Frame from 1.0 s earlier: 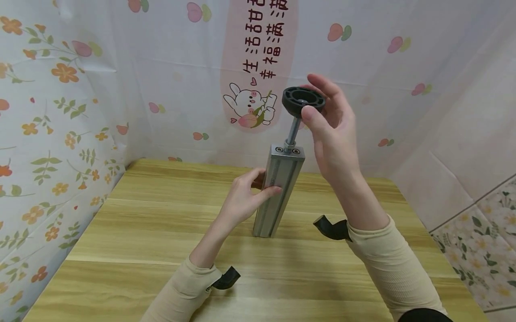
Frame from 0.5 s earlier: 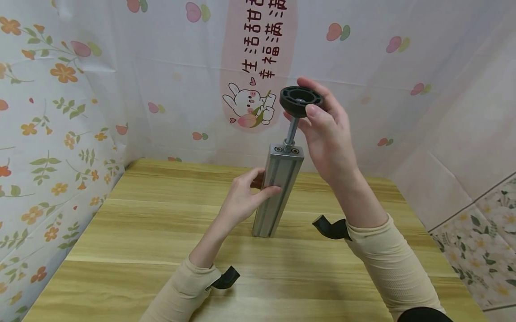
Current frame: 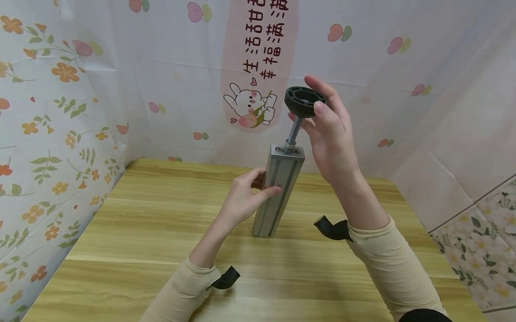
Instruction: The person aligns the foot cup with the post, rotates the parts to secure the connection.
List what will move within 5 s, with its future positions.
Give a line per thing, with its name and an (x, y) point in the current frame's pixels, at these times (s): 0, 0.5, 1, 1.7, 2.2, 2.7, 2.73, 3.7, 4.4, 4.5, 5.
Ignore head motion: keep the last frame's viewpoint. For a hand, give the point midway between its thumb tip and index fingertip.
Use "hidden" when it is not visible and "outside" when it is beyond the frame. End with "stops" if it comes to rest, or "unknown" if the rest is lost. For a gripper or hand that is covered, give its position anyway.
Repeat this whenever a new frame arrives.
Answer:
left hand: (281, 185) (281, 185) (281, 185) (281, 186) (281, 185) (281, 185) (281, 185) (281, 184) (281, 185) (281, 186) (280, 200)
right hand: (311, 89) (304, 90) (308, 89) (307, 90) (304, 96) (306, 93) (306, 93) (298, 133) (290, 157) (289, 158) (285, 162)

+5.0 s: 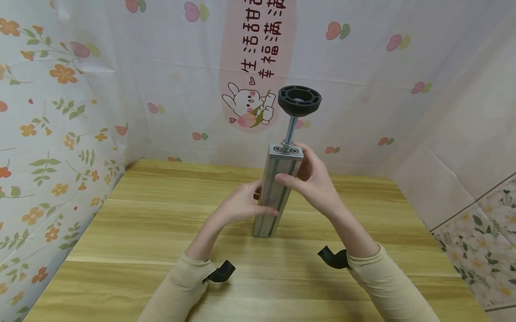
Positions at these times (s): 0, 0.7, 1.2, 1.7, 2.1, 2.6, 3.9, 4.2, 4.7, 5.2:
black foot cup with threaded stem: (298, 106) (297, 106) (302, 106) (328, 107) (344, 111) (356, 120) (367, 147) (365, 154) (362, 158) (359, 160)
left hand: (279, 200) (277, 209) (277, 210) (275, 209) (273, 208) (269, 209) (262, 208) (258, 206) stops
right hand: (283, 161) (285, 163) (288, 164) (296, 161) (301, 161) (306, 163) (311, 176) (307, 179) (305, 182) (304, 184)

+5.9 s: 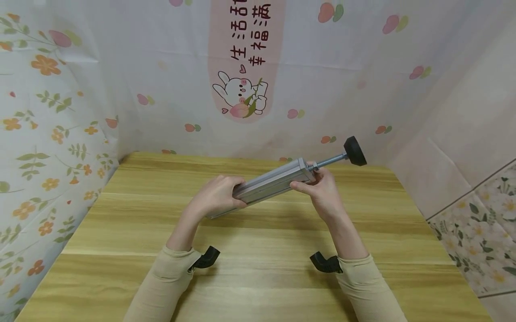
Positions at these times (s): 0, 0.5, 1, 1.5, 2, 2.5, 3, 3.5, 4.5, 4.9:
silver aluminum extrusion post: (260, 189) (258, 189) (257, 189) (257, 189) (256, 190) (257, 190) (257, 189) (254, 190) (247, 189) (244, 190)
left hand: (249, 201) (251, 196) (272, 183) (284, 187) (285, 184) (281, 180) (281, 180) (282, 177) (273, 174) (272, 175)
right hand: (296, 176) (295, 176) (294, 175) (293, 176) (293, 176) (292, 177) (291, 177) (294, 176) (331, 151) (351, 147)

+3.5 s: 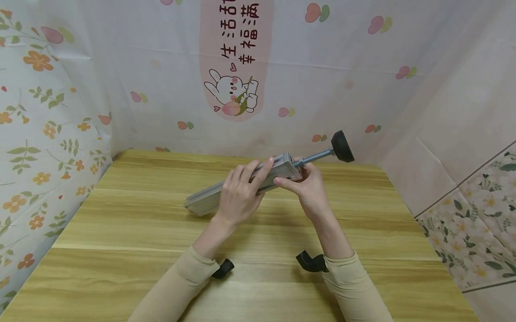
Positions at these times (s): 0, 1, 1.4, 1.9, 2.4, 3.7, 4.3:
silver aluminum extrusion post: (243, 185) (236, 184) (233, 186) (232, 189) (230, 191) (231, 199) (234, 207)
black foot cup with threaded stem: (338, 148) (330, 143) (328, 151) (329, 162) (327, 167) (325, 190) (330, 206)
left hand: (270, 173) (261, 170) (261, 171) (263, 176) (262, 179) (264, 194) (269, 206)
right hand: (281, 172) (317, 147) (336, 144) (336, 153) (332, 159) (329, 183) (332, 201)

